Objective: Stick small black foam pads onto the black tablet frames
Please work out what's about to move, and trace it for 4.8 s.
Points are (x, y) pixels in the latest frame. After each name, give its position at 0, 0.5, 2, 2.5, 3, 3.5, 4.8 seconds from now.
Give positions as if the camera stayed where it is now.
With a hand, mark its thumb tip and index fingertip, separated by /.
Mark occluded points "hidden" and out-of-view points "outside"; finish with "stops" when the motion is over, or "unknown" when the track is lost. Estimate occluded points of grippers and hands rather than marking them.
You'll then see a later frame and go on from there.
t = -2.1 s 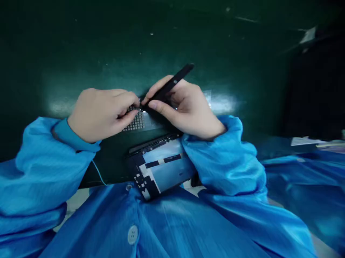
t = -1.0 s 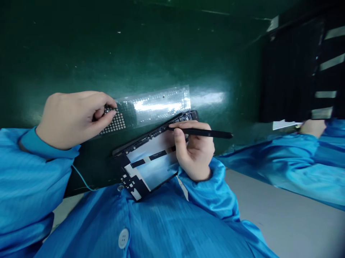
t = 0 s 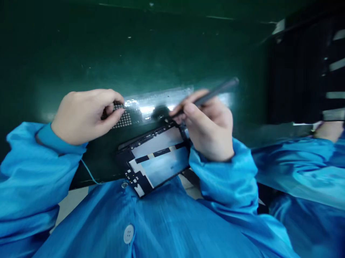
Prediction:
black tweezers: (205, 98) (257, 155) hidden hidden hidden (254, 17) (176, 123)
black tablet frame: (158, 156) (168, 139) outside hidden hidden hidden hidden
black tablet frame: hidden hidden hidden hidden outside (168, 135) (168, 135)
left hand: (122, 112)/(121, 106) (155, 139)/(153, 107) (104, 40)/(114, 62) (144, 73)/(142, 96) (207, 14)/(186, 25) (150, 73)/(133, 80) (116, 79)/(117, 87)
right hand: (181, 107)/(177, 108) (230, 150)/(231, 149) outside unknown

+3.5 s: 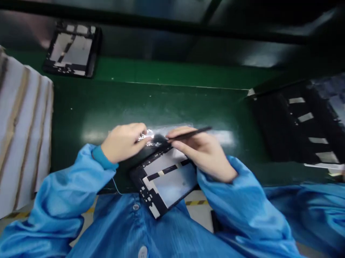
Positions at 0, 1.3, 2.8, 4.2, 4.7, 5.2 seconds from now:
black tweezers: (189, 135) (165, 172) (171, 164) (178, 133) (194, 152) (157, 137)
left hand: (153, 141)/(145, 141) (136, 139)/(137, 140) (136, 138)/(138, 139) (138, 139)/(137, 139) (139, 139)/(135, 138) (138, 141)/(138, 137)
right hand: (170, 143)/(168, 137) (151, 175)/(149, 171) (160, 166)/(159, 162) (162, 141)/(163, 138) (175, 154)/(176, 150) (147, 146)/(144, 143)

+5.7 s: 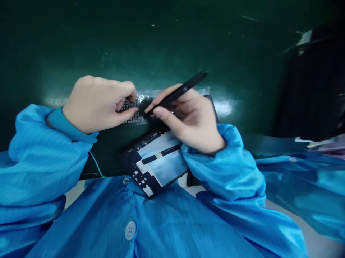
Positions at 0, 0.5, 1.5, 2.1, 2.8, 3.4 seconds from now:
black tweezers: (176, 94) (228, 119) (165, 103) (269, 160) (253, 159) hidden
black tablet frame: (167, 153) (167, 153) (167, 153) (186, 142) (191, 141) (222, 164)
left hand: (133, 105)/(130, 101) (136, 104)/(127, 102) (143, 103)/(127, 99) (157, 157)/(142, 131) (157, 155)/(137, 134) (170, 162)/(169, 137)
right hand: (153, 111)/(154, 105) (196, 119)/(196, 116) (147, 115)/(144, 111) (238, 153)/(240, 153) (225, 155)/(233, 153) (191, 187)/(200, 177)

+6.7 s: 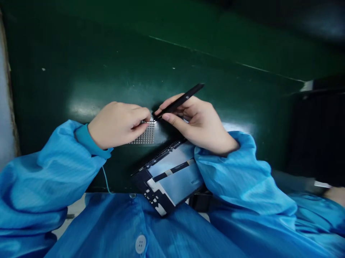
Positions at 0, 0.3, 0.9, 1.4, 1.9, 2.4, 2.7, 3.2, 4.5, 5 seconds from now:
black tweezers: (180, 102) (181, 101) (185, 174) (184, 109) (180, 108) (195, 169) (192, 169) (181, 111) (227, 146) (180, 115)
right hand: (158, 119)/(157, 112) (162, 118)/(164, 113) (161, 171)/(162, 167) (160, 126)/(162, 119) (156, 123)/(160, 115) (169, 169)/(171, 165) (165, 168)/(167, 164) (158, 126)/(160, 119) (195, 144)/(197, 139) (157, 129)/(158, 122)

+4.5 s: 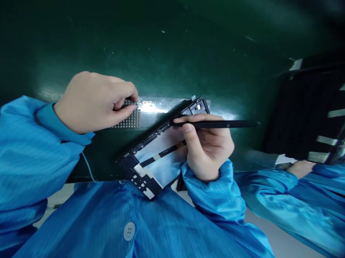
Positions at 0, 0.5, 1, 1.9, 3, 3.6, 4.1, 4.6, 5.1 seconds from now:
black tweezers: (216, 124) (167, 90) (170, 88) (231, 110) (261, 117) (255, 156) (269, 176) (241, 209) hidden
black tablet frame: (164, 149) (164, 149) (164, 149) (164, 149) (164, 149) (185, 146) (182, 146) (218, 174) outside
left hand: (131, 102)/(132, 103) (132, 102)/(133, 102) (131, 104)/(132, 102) (130, 106)/(131, 100) (145, 108)/(139, 104) (179, 166)/(152, 132) (173, 164)/(156, 130) (189, 176)/(199, 146) (132, 110)/(130, 98)
right hand: (183, 125)/(185, 118) (141, 108)/(143, 101) (143, 107)/(146, 101) (183, 117)/(185, 109) (225, 123)/(225, 117) (227, 153)/(231, 150) (237, 165)/(239, 165) (214, 185)/(213, 170) unknown

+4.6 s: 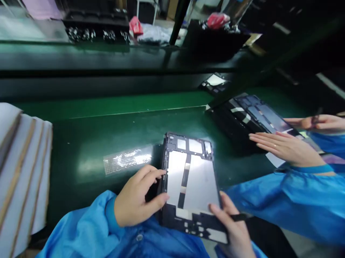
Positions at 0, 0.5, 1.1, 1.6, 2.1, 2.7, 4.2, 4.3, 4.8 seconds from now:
black tweezers: (237, 217) hidden hidden hidden (207, 132) (163, 140) (163, 185) (162, 185) (146, 155)
black tablet frame: (190, 186) (98, 106) (63, 94) (63, 94) (63, 94) (63, 94) hidden hidden hidden
black tablet frame: (217, 84) (217, 84) (207, 71) (198, 110) (188, 158) (164, 189) stops
left hand: (165, 190)/(165, 171) (128, 164)/(126, 159) (141, 163)/(148, 164) unknown
right hand: (203, 200)/(205, 191) (105, 99)/(108, 101) (176, 82)/(183, 80) unknown

